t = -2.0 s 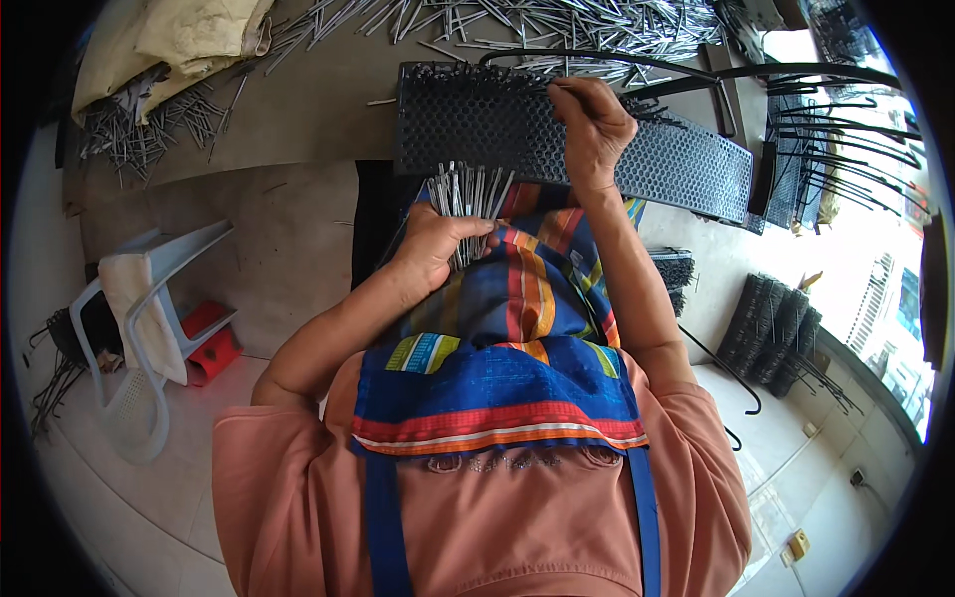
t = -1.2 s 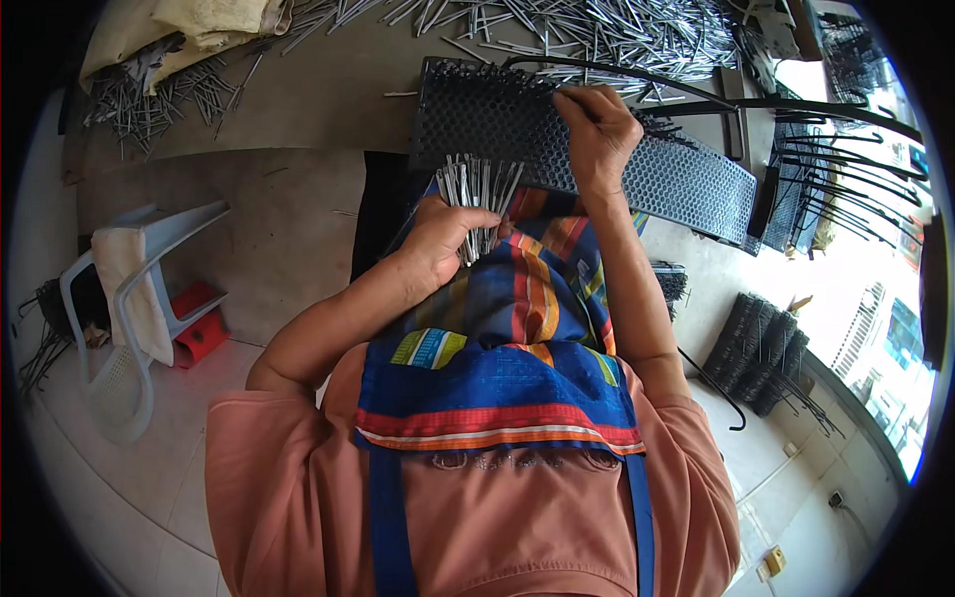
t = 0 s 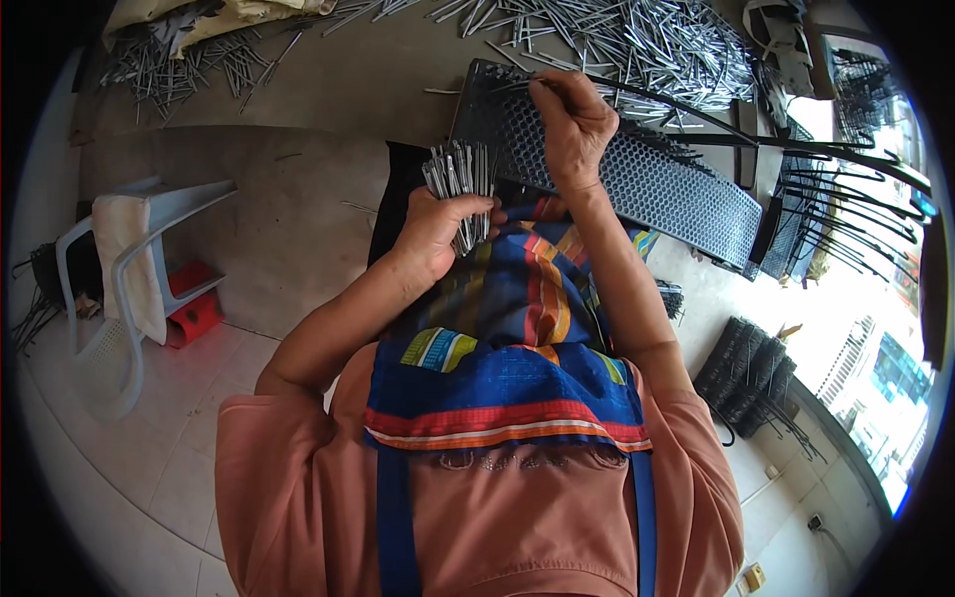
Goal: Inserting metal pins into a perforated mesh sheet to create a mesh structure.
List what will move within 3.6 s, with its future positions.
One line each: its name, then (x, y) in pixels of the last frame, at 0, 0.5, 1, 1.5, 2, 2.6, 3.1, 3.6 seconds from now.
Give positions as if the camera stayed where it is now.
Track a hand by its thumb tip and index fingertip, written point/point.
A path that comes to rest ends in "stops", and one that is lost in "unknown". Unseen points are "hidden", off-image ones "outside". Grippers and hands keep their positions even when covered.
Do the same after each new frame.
bunch of metal pins: (463, 185) (467, 186) (458, 180) (455, 183) (468, 185) (474, 183) (457, 172) (484, 189)
left hand: (491, 204)/(490, 193) (489, 206)/(490, 195) (481, 195)/(485, 185) (486, 198)/(487, 184) (491, 202)/(493, 193) (499, 200)/(504, 182) (485, 189)/(487, 177) (510, 209)/(509, 190)
right hand: (538, 87)/(538, 77) (510, 85)/(512, 75) (504, 86)/(509, 77) (540, 124)/(537, 125) (530, 96)/(531, 85) (521, 136)/(521, 121) (543, 118)/(547, 121) (519, 153)/(524, 144)

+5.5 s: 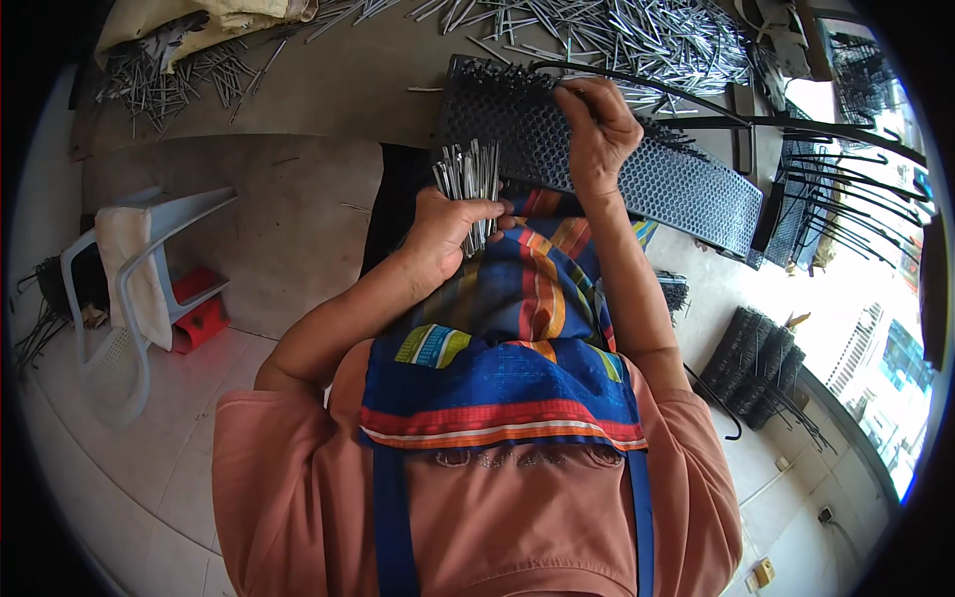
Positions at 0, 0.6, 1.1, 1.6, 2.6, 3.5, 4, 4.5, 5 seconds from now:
bunch of metal pins: (470, 187) (470, 184) (477, 185) (477, 186) (471, 194) (476, 192) (477, 190) (442, 191) (440, 185)
left hand: (496, 204)/(499, 189) (494, 202)/(499, 194) (505, 206)/(510, 190) (499, 207)/(504, 193) (497, 208)/(501, 197) (497, 206)/(500, 205) (505, 206)/(508, 198) (471, 201)/(473, 189) (462, 193)/(471, 185)
right hand: (564, 92)/(566, 87) (544, 92)/(546, 79) (530, 145)/(534, 136) (585, 101)/(587, 96) (586, 135)/(585, 134) (575, 102)/(580, 93) (547, 144)/(548, 137) (526, 105)/(527, 105) (495, 77)/(498, 71)

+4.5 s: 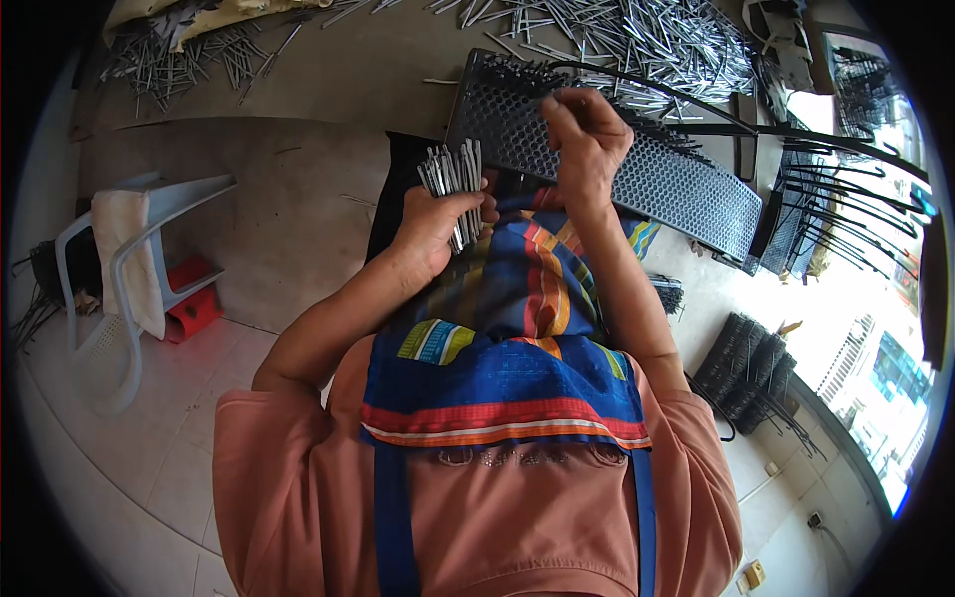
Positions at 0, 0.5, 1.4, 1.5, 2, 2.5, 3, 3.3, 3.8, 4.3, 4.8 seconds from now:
bunch of metal pins: (455, 184) (454, 177) (452, 190) (452, 188) (448, 177) (442, 175) (443, 177) (446, 181) (456, 173) (478, 179) (468, 186)
left hand: (484, 195)/(486, 183) (475, 187)/(485, 179) (475, 206)/(481, 197) (474, 203)/(480, 193) (473, 185)/(480, 177) (468, 185)/(475, 174) (465, 190)/(474, 181) (467, 193)/(475, 186) (480, 185)/(486, 175) (504, 196)/(509, 183) (492, 198)/(497, 188)
right hand: (545, 103)/(546, 103) (516, 74)/(519, 68) (498, 77)/(503, 68) (498, 77)/(502, 66) (485, 69)/(485, 58) (501, 99)/(501, 84) (494, 84)/(489, 75) (494, 79)/(495, 68) (510, 116)/(515, 110) (522, 140)/(525, 138) (563, 98)/(565, 96)

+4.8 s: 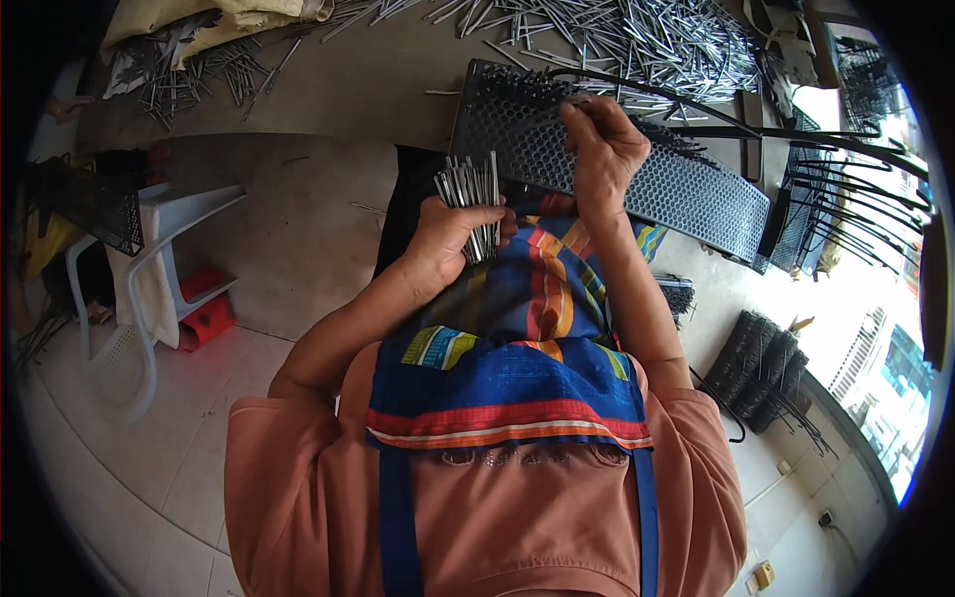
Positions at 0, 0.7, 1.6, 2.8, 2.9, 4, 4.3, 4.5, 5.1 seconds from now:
bunch of metal pins: (473, 197) (475, 187) (479, 192) (476, 195) (477, 194) (482, 200) (490, 203) (491, 198) (490, 181)
left hand: (498, 209)/(503, 198) (503, 205)/(503, 187) (502, 209)/(508, 198) (502, 207)/(507, 194) (501, 207)/(506, 194) (504, 211)/(510, 200) (511, 218)/(517, 206) (514, 215)/(521, 203) (513, 195)/(520, 185)
right hand: (565, 108)/(567, 106) (514, 154)/(514, 151) (526, 96)/(527, 86) (542, 108)/(544, 99) (540, 109)/(542, 99) (580, 117)/(580, 114) (570, 113)/(574, 105) (566, 112)/(570, 100) (561, 134)/(579, 92)

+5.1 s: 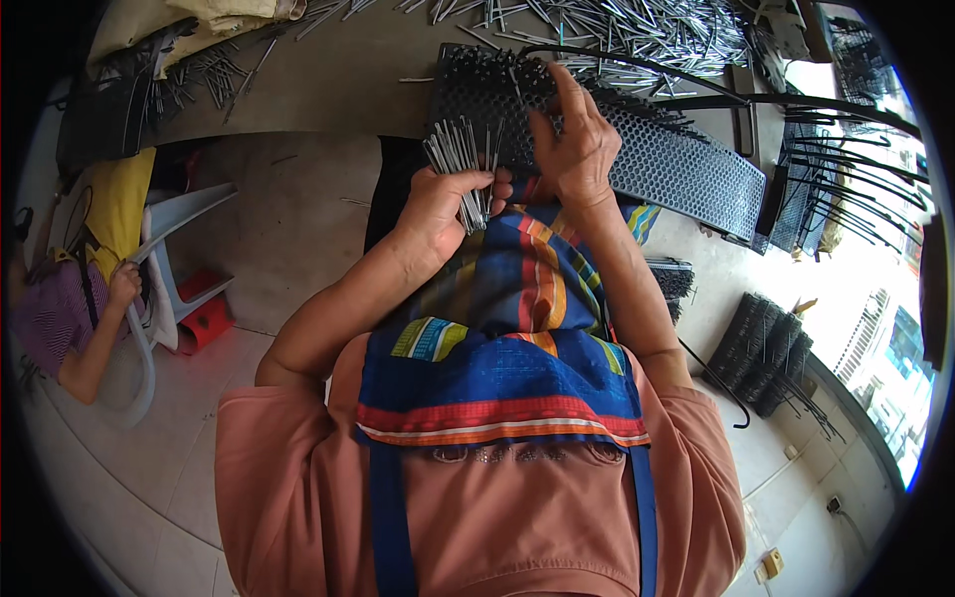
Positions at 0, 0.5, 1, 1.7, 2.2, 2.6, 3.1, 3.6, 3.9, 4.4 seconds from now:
bunch of metal pins: (464, 164) (457, 176) (454, 176) (456, 180) (465, 183) (478, 198) (487, 209) (503, 193) (504, 194) (519, 171)
left hand: (488, 177)/(496, 166) (477, 188)/(484, 175) (474, 189)/(481, 178) (475, 194)/(486, 178) (484, 200)/(494, 190) (498, 214)/(507, 205) (508, 230)/(516, 222) (518, 212)/(525, 193) (528, 216)/(535, 194) (542, 185)/(548, 173)
right hand: (535, 112)/(549, 67) (530, 86)/(523, 75) (525, 88)/(520, 75) (528, 85)/(527, 74) (546, 87)/(552, 76) (553, 101)/(559, 90) (512, 92)/(524, 85) (531, 121)/(520, 102) (563, 163)/(540, 143) (638, 116)/(635, 112)

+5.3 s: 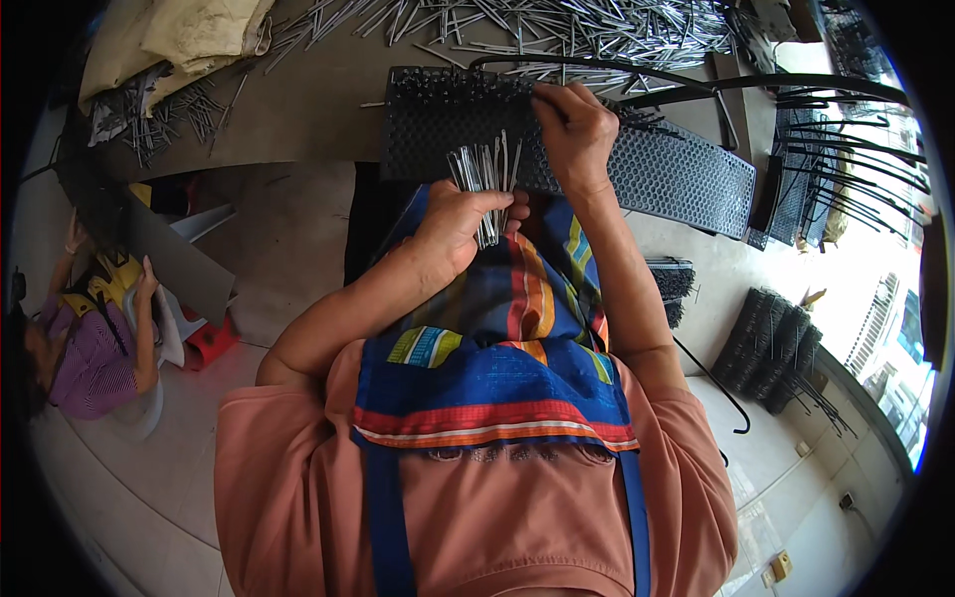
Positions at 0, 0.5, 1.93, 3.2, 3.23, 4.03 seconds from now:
bunch of metal pins: (486, 182) (482, 185) (492, 209) (485, 194) (485, 193) (471, 191)
left hand: (509, 197)/(515, 189) (506, 194)/(513, 179) (510, 217)/(517, 206) (505, 211)/(511, 196) (505, 209)/(511, 195) (492, 203)/(501, 188)
right hand: (539, 104)/(542, 92) (588, 111)/(591, 109) (616, 104)/(620, 101) (584, 108)/(591, 96) (583, 108)/(588, 97) (568, 101)/(574, 95)

